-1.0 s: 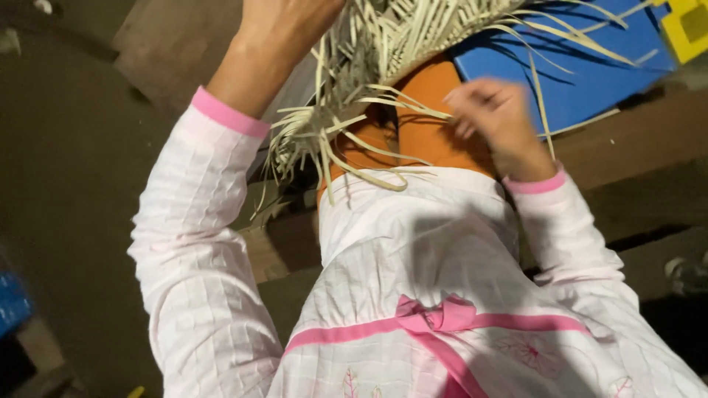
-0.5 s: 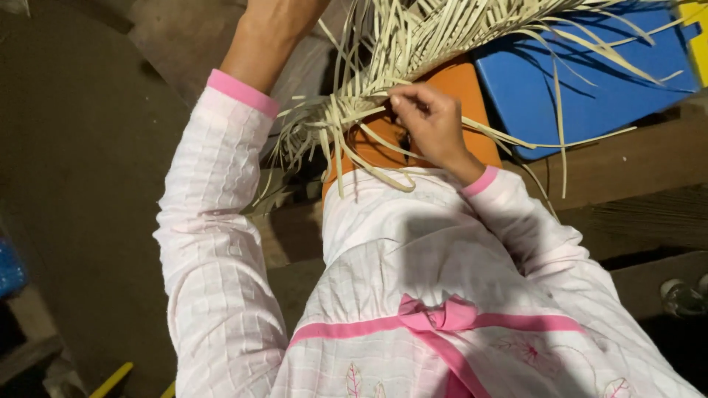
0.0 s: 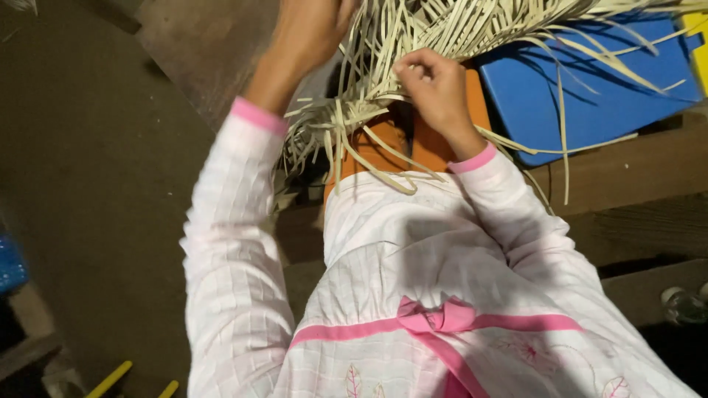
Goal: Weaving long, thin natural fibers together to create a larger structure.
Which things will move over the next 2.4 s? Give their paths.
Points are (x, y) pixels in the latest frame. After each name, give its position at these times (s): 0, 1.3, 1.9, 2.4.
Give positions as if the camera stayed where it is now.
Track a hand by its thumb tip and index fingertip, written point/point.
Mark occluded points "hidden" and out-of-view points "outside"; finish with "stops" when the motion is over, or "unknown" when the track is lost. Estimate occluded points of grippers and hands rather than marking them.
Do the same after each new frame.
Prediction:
partly woven pale palm frond: (409, 46) (399, 59) stops
left hand: outside/(350, 9) (350, 102)/(337, 109) (339, 90)/(335, 102) (352, 116)/(355, 110)
right hand: (397, 69)/(395, 70) (368, 103)/(354, 85) (361, 84)/(354, 64) (388, 119)/(364, 127)

